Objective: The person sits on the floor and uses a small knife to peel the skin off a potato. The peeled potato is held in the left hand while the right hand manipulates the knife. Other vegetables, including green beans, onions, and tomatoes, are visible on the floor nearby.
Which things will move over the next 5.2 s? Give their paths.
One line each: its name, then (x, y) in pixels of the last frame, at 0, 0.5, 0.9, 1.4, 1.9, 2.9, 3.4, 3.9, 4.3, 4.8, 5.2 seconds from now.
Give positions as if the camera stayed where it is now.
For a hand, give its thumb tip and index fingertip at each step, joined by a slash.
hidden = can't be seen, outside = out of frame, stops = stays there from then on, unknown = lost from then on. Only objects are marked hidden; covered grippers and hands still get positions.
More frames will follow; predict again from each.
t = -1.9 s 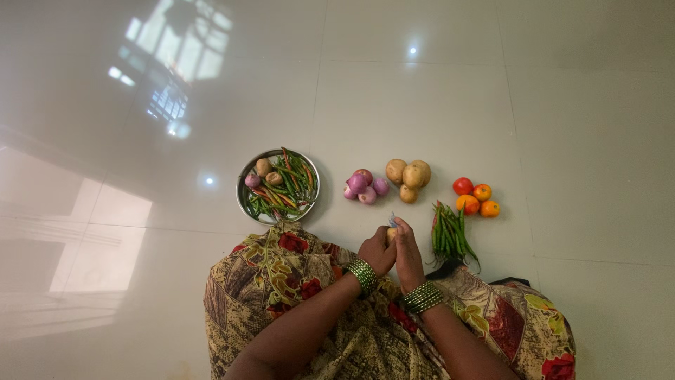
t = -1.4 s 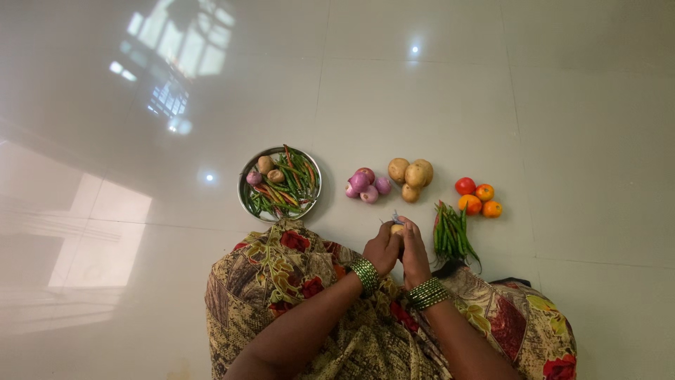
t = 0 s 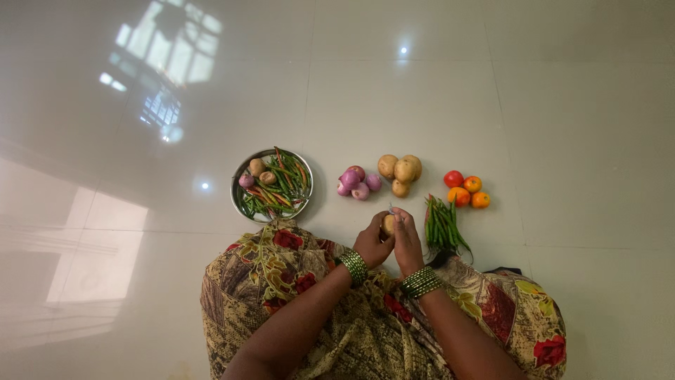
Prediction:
small tan potato: (389, 224) (379, 218) (374, 220) (386, 221) (372, 214) (388, 219) (372, 210) (381, 218) (392, 224) (386, 214) (388, 219)
small blue peeling knife: (392, 212) (387, 212) (384, 210) (390, 209) (384, 214) (387, 206) (386, 211) (389, 206) (389, 207) (396, 233) (401, 253)
left hand: (395, 235)/(387, 211) (387, 225)/(374, 210) (387, 227)/(372, 215) (396, 230)/(382, 216) (383, 224)/(366, 209) (395, 227)/(383, 216) (382, 214)/(367, 206) (392, 225)/(377, 212) (400, 234)/(387, 214) (393, 225)/(378, 205) (394, 227)/(378, 209)
right hand: (400, 215)/(392, 209) (387, 221)/(387, 207) (380, 225)/(381, 210) (403, 212)/(389, 206) (380, 224)/(385, 206) (406, 211)/(391, 206) (379, 226)/(388, 202) (392, 215)/(389, 203) (411, 207)/(391, 207) (400, 212)/(387, 213) (392, 222)/(404, 236)

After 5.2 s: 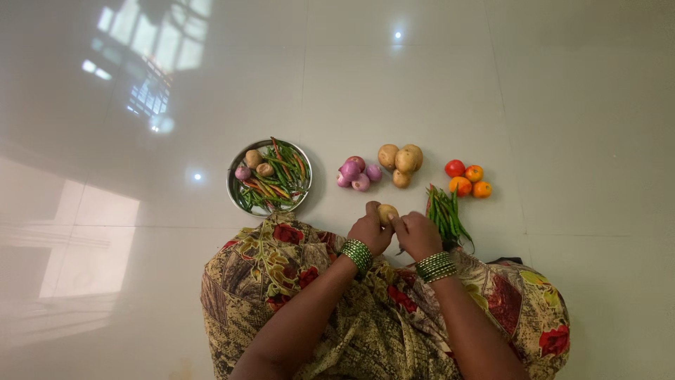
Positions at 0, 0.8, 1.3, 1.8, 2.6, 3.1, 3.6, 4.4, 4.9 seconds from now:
small tan potato: (387, 214) (396, 212) (378, 203) (387, 212) (382, 217) (381, 213) (377, 208) (386, 212) (380, 207)
small blue peeling knife: (401, 249) (427, 198) (389, 207) (393, 202) hidden hidden (384, 201) (388, 204) (390, 207)
left hand: (393, 223)/(377, 204) (401, 226)/(393, 198) (380, 198)/(382, 197) (396, 211)/(379, 203) (388, 215)/(377, 221) (380, 209)/(375, 211) (380, 207)/(375, 206) (389, 213)/(381, 209) (380, 205)/(375, 205)
right hand: (391, 218)/(404, 232) (426, 198)/(430, 195) (388, 214)/(387, 200) (409, 205)/(387, 200) (397, 212)/(381, 210) (399, 210)/(384, 201) (382, 222)/(384, 199) (404, 206)/(388, 202) (390, 214)/(390, 200)

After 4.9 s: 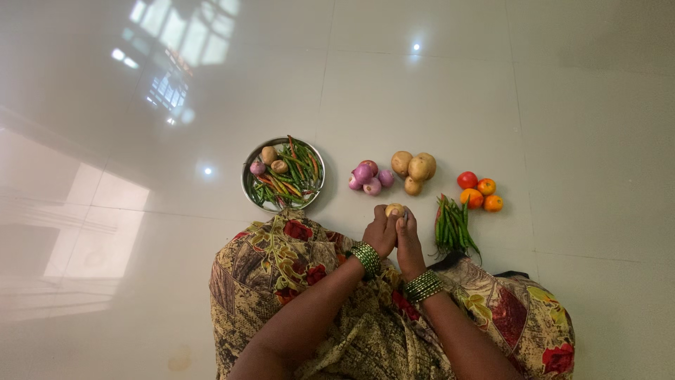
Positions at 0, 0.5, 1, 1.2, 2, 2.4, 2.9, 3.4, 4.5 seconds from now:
small tan potato: (394, 212) (395, 213) (395, 219) (400, 220) (390, 210) (386, 213) (397, 225) (377, 210) (394, 221)
left hand: (395, 211)/(389, 210) (398, 214)/(388, 213) (401, 221)/(389, 220) (404, 222)/(394, 223) (393, 208)/(385, 210) (391, 210)/(382, 218) (400, 227)/(392, 228) (376, 206)/(376, 210) (400, 221)/(391, 227)
right hand: (405, 220)/(404, 206) (399, 224)/(407, 205) (405, 217)/(402, 207) (414, 213)/(399, 211) (405, 214)/(402, 203) (396, 222)/(400, 203) (417, 212)/(392, 216) (390, 224)/(392, 205) (414, 210)/(396, 212)

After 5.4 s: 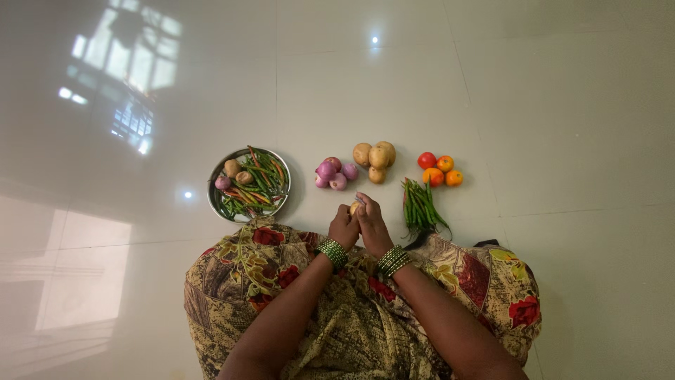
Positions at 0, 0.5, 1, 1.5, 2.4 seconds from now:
small tan potato: (355, 209) (361, 209) (359, 209) (369, 216) (370, 222)
left hand: (361, 209)/(354, 215) (365, 208)/(362, 214) (363, 207)/(355, 215) (361, 204)/(371, 226) (365, 209)/(374, 224)
right hand: (362, 208)/(360, 194) (379, 198)/(362, 201) (362, 210)/(366, 195) (382, 199)/(362, 203) (379, 202)/(359, 210)

